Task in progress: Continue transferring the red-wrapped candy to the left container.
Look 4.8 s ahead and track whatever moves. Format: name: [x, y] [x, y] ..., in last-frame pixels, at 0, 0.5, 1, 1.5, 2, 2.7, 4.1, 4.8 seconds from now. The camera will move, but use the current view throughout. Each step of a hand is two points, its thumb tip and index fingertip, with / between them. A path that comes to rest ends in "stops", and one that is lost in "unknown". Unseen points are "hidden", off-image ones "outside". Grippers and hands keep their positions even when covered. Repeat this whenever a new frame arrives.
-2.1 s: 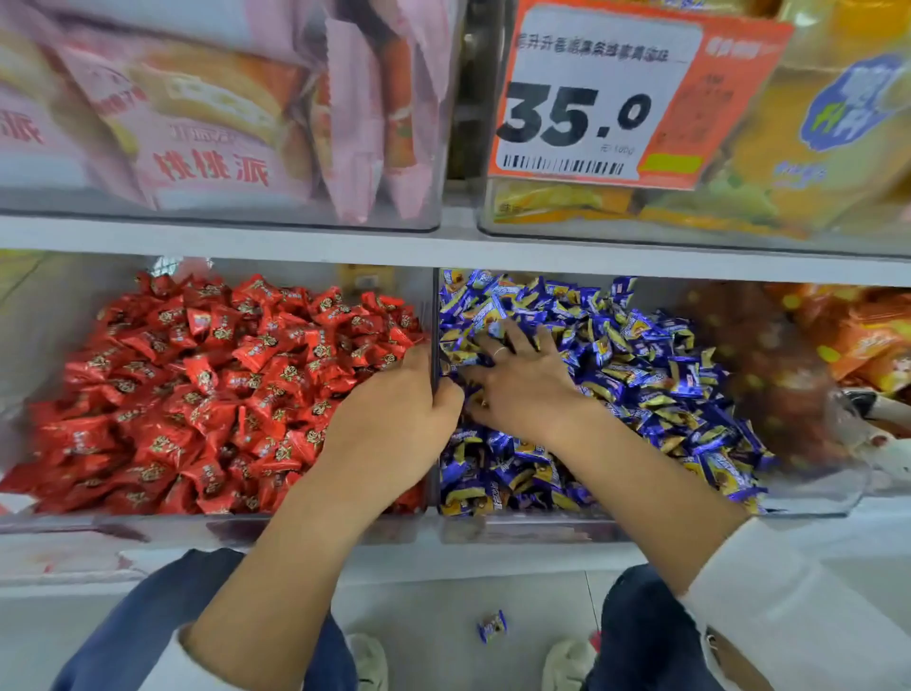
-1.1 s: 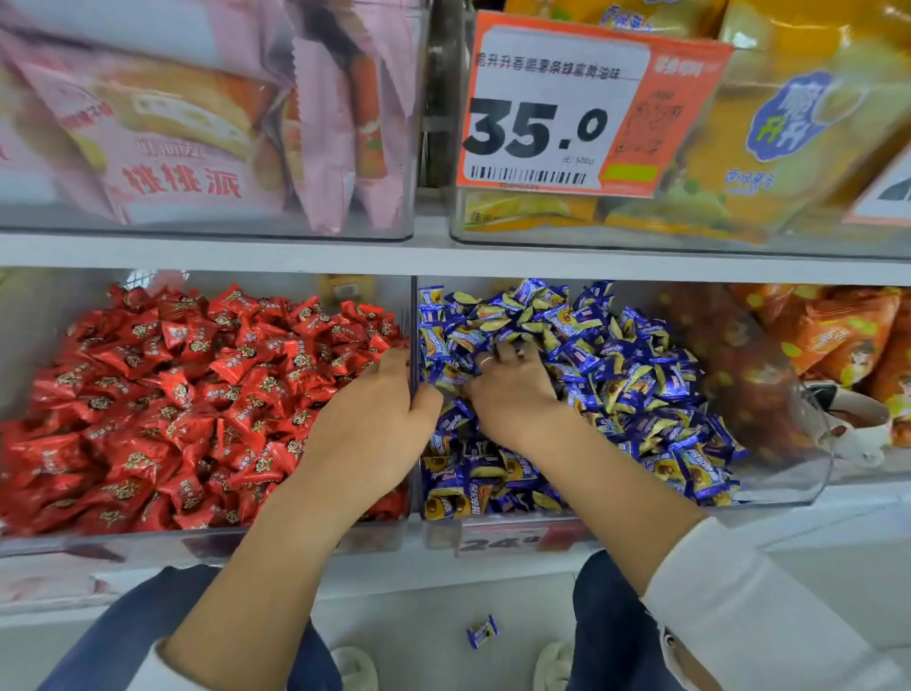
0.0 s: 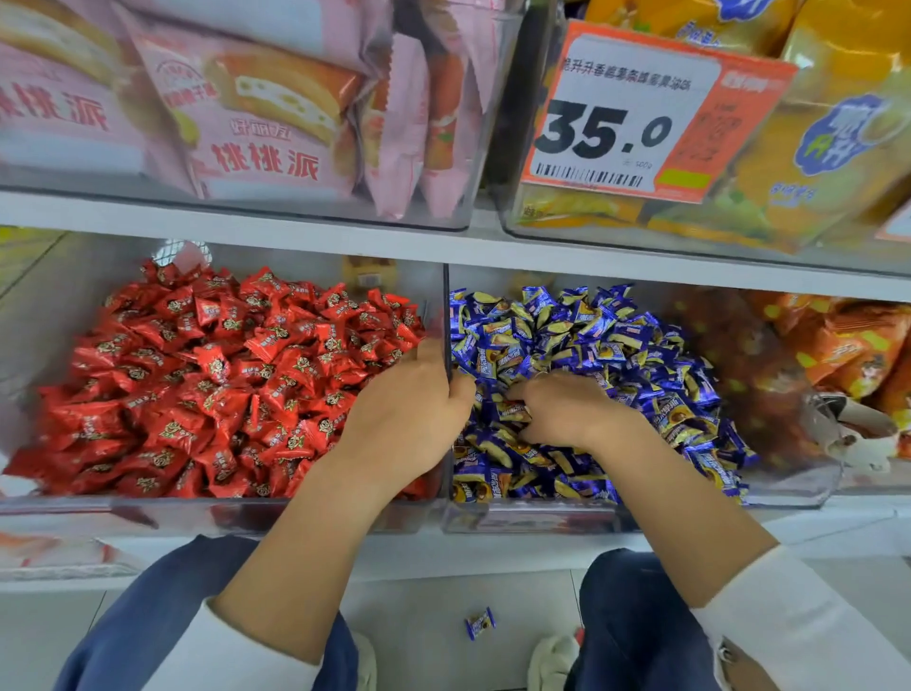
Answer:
clear bin of blue-wrapped candies: [612, 402] [612, 402] [612, 402] [612, 402] [612, 402] [608, 405] [598, 414] [597, 413]
red-wrapped candy: hidden hidden [515, 407] [564, 370] [511, 369] hidden hidden hidden
left hand: [461, 362]/[453, 365] [462, 361]/[453, 366] [461, 363]/[453, 360] [467, 364]/[457, 358] [533, 362]/[512, 321] [464, 362]/[459, 316] [460, 362]/[448, 337] [460, 364]/[459, 316]
right hand: [520, 427]/[503, 389] [551, 375]/[536, 344] [523, 415]/[521, 402] [526, 364]/[545, 371] [503, 335]/[506, 360] [444, 349]/[442, 302] [526, 354]/[511, 374] [495, 395]/[480, 372]

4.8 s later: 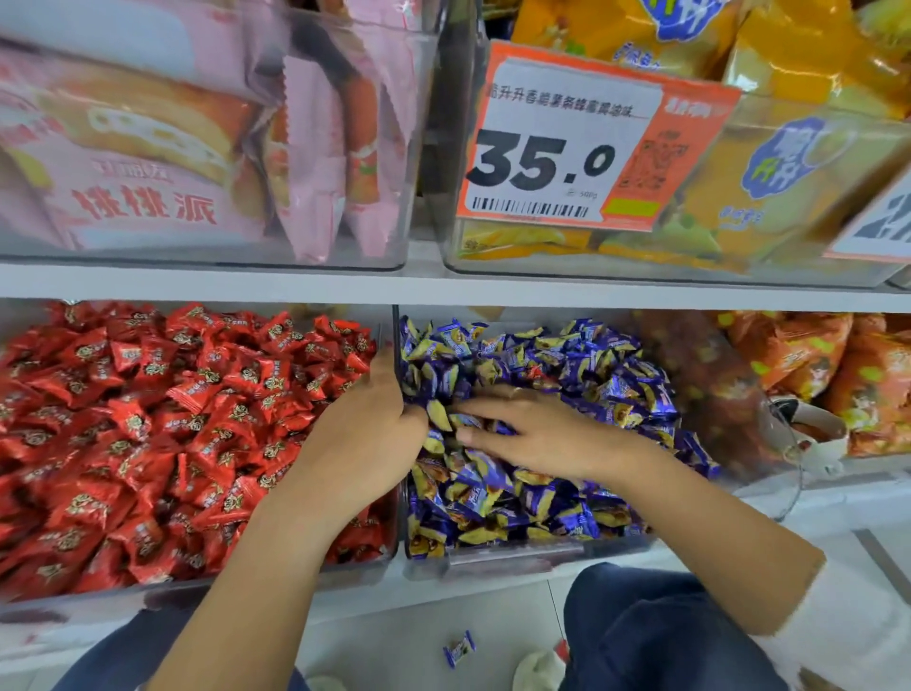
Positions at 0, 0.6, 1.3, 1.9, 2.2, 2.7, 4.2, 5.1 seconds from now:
clear bin of blue-wrapped candies: [562, 435] [555, 436] [557, 434] [553, 435] [552, 437] [546, 437] [580, 442] [580, 438]
red-wrapped candy: hidden hidden [525, 443] [525, 443] [525, 443] [525, 443] [373, 366] hidden
left hand: [414, 399]/[412, 345] [411, 392]/[403, 386] [413, 398]/[409, 346] [409, 393]/[399, 390] [408, 392]/[400, 388] [411, 392]/[398, 376] [388, 354]/[353, 323] [417, 408]/[419, 367]
right hand: [453, 430]/[439, 400] [533, 389]/[519, 360] [501, 449]/[478, 380] [540, 344]/[563, 338] [486, 393]/[487, 355] [506, 368]/[514, 363] [513, 435]/[495, 417] [559, 401]/[549, 379]

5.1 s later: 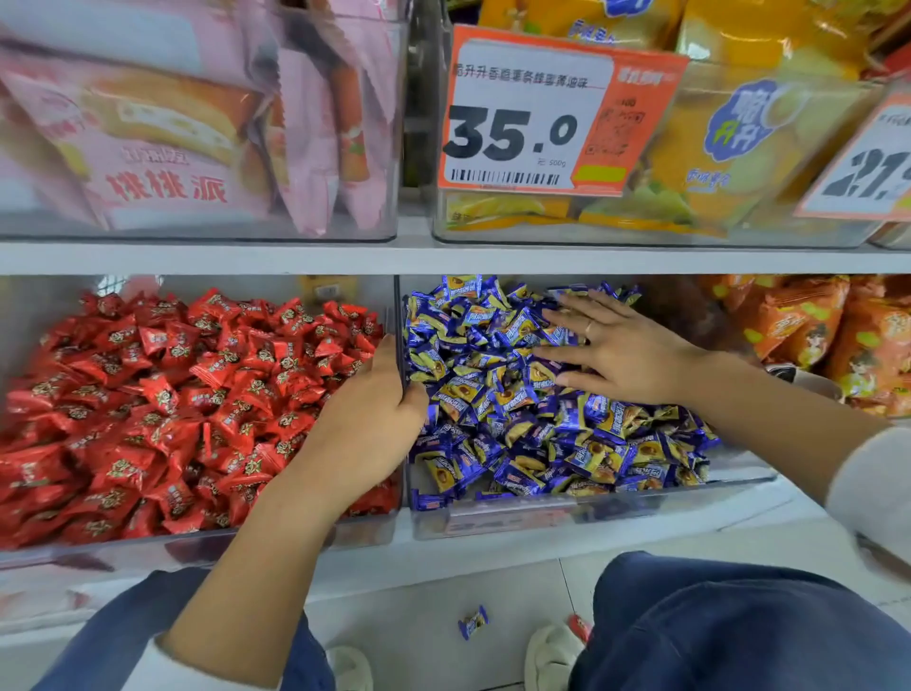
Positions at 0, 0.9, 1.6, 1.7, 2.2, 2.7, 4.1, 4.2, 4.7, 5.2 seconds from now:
red-wrapped candy: hidden [479, 448] [479, 448] [481, 439] [487, 398] [589, 361] stops
left hand: [418, 377]/[420, 341] [416, 376]/[427, 337] [415, 373]/[421, 340] [414, 373]/[420, 340] [415, 375]/[417, 349] [416, 373]/[414, 341] [487, 363]/[513, 333] [554, 391]/[587, 375] [631, 460]/[692, 471] [513, 453]/[502, 442]
right hand: [556, 373]/[548, 355] [512, 366]/[502, 339] [554, 453]/[473, 446] [538, 445]/[462, 454] [480, 391]/[468, 371] [489, 453]/[462, 431] [691, 373]/[681, 360] [717, 372]/[705, 362] [746, 422]/[787, 449] [752, 435]/[788, 450]

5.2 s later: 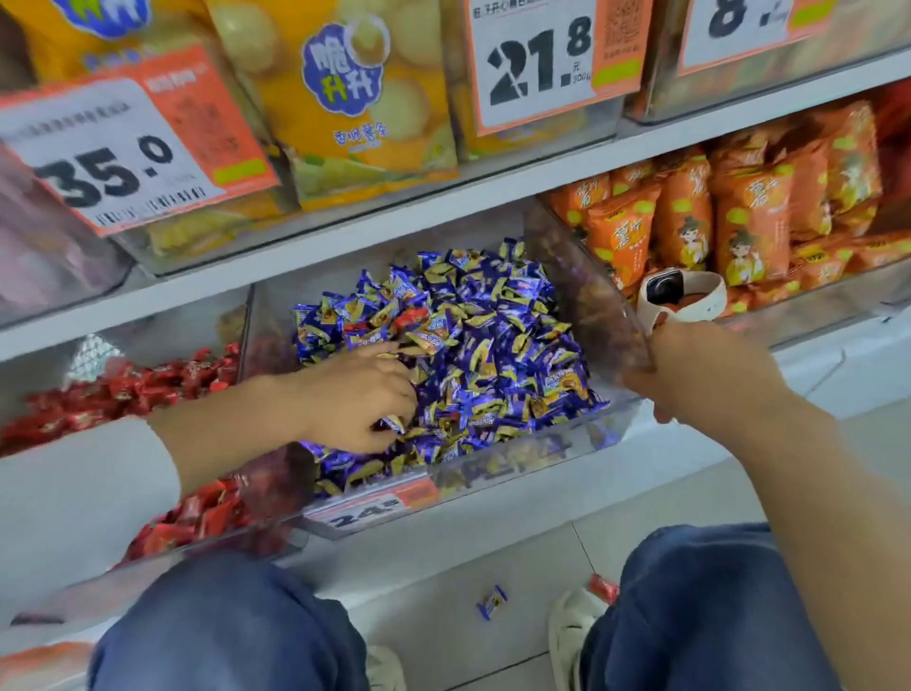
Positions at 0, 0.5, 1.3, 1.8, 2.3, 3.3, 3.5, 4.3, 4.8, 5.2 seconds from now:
red-wrapped candy: [410, 318] [410, 318] [410, 318] [410, 318] hidden hidden hidden [446, 316] hidden hidden
red-wrapped candy: [356, 328] [356, 328] [356, 328] [356, 328] [356, 328] [373, 372] [371, 356] [365, 331] [304, 360] [127, 378]
left hand: [394, 439]/[394, 430] [461, 413]/[481, 377] [401, 346]/[393, 283] [548, 425]/[578, 385] [471, 367]/[490, 341] [397, 379]/[370, 314] [374, 368]/[364, 324] [388, 328]/[372, 339] [356, 338]/[347, 359] [176, 356]/[178, 347]
right hand: [624, 357]/[658, 363] [615, 353]/[657, 359] [609, 350]/[662, 371] [603, 312]/[609, 298] [624, 320]/[587, 297] [418, 380]/[380, 352] [428, 371]/[394, 362] [477, 307]/[475, 318] [372, 352]/[368, 354] [426, 364]/[420, 362]

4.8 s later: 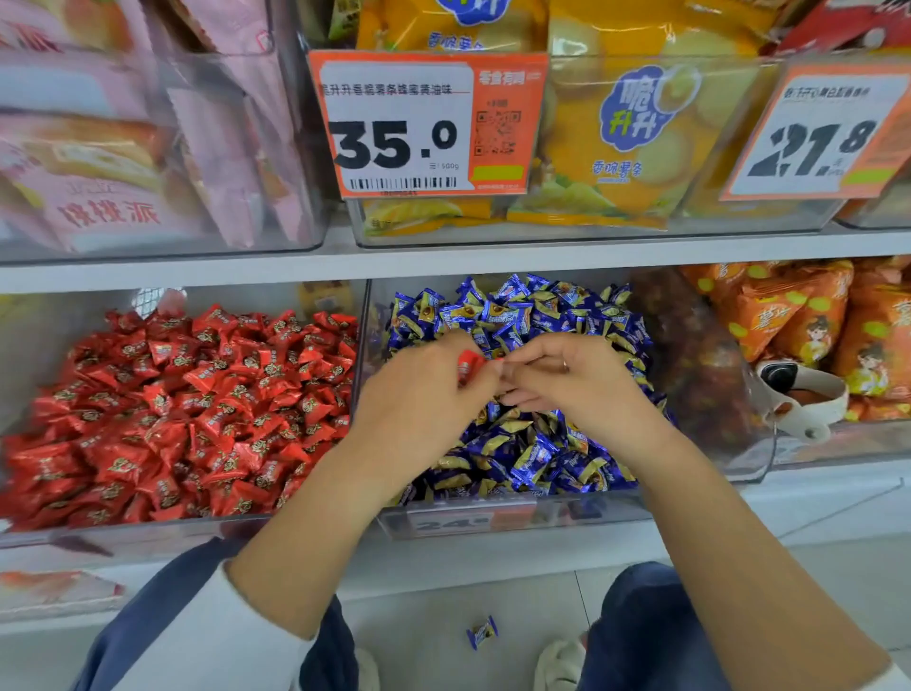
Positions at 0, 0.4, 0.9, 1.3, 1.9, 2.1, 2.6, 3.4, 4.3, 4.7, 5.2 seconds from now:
clear bin of blue-wrapped candies: [548, 399] [548, 399] [537, 401] [533, 402] [531, 405] [530, 409] [540, 412] [545, 406] [540, 402] [540, 399] [535, 396]
red-wrapped candy: [468, 365] [274, 333] hidden hidden hidden hidden hidden hidden hidden hidden hidden
left hand: [506, 353]/[483, 369] [321, 322]/[306, 310] [389, 359]/[369, 296] [381, 359]/[371, 299] [378, 362]/[365, 295] stops
right hand: [504, 367]/[499, 369] [538, 390]/[528, 386] [464, 401]/[487, 345] [468, 457]/[456, 399] [473, 392]/[491, 358] [456, 427]/[460, 381] [450, 376]/[469, 297] [524, 383]/[537, 340] [496, 403]/[494, 365] [427, 488]/[407, 469] [482, 399]/[466, 378]

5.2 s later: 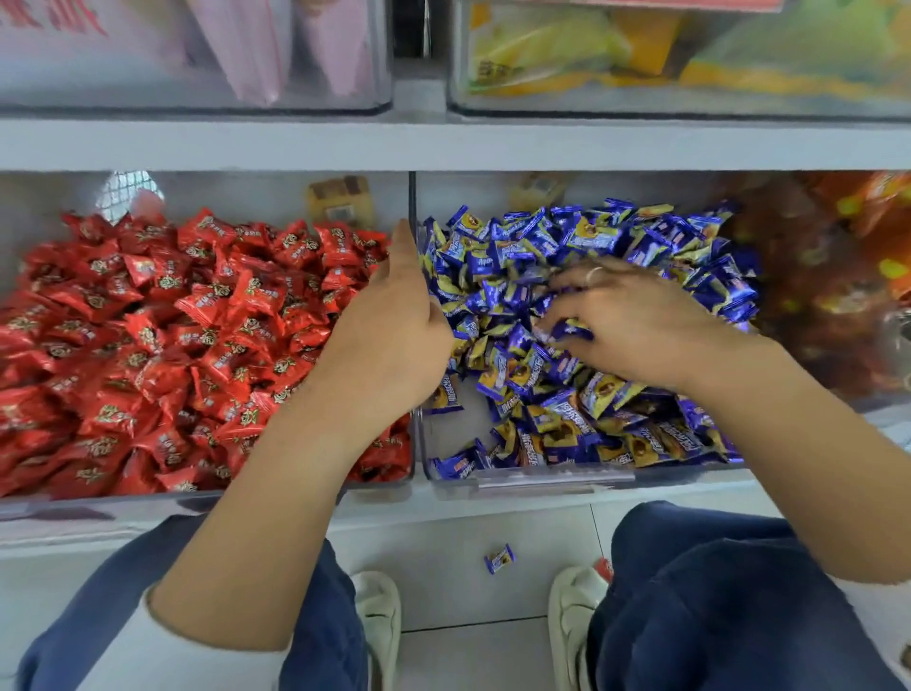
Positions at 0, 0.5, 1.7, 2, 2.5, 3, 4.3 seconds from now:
clear bin of blue-wrapped candies: [605, 339] [597, 334] [605, 340] [610, 341] [619, 349] [613, 362] [614, 369]
left hand: [428, 297]/[410, 211] [433, 293]/[407, 204] [451, 314]/[422, 196] [439, 295]/[417, 191] [445, 310]/[428, 232] [447, 314]/[430, 218] [443, 309]/[423, 244]
right hand: [547, 342]/[526, 316] [529, 405]/[491, 394] [472, 314]/[481, 317] [434, 301]/[446, 264] [516, 275]/[514, 258] [469, 327]/[493, 334] [486, 404]/[455, 343]

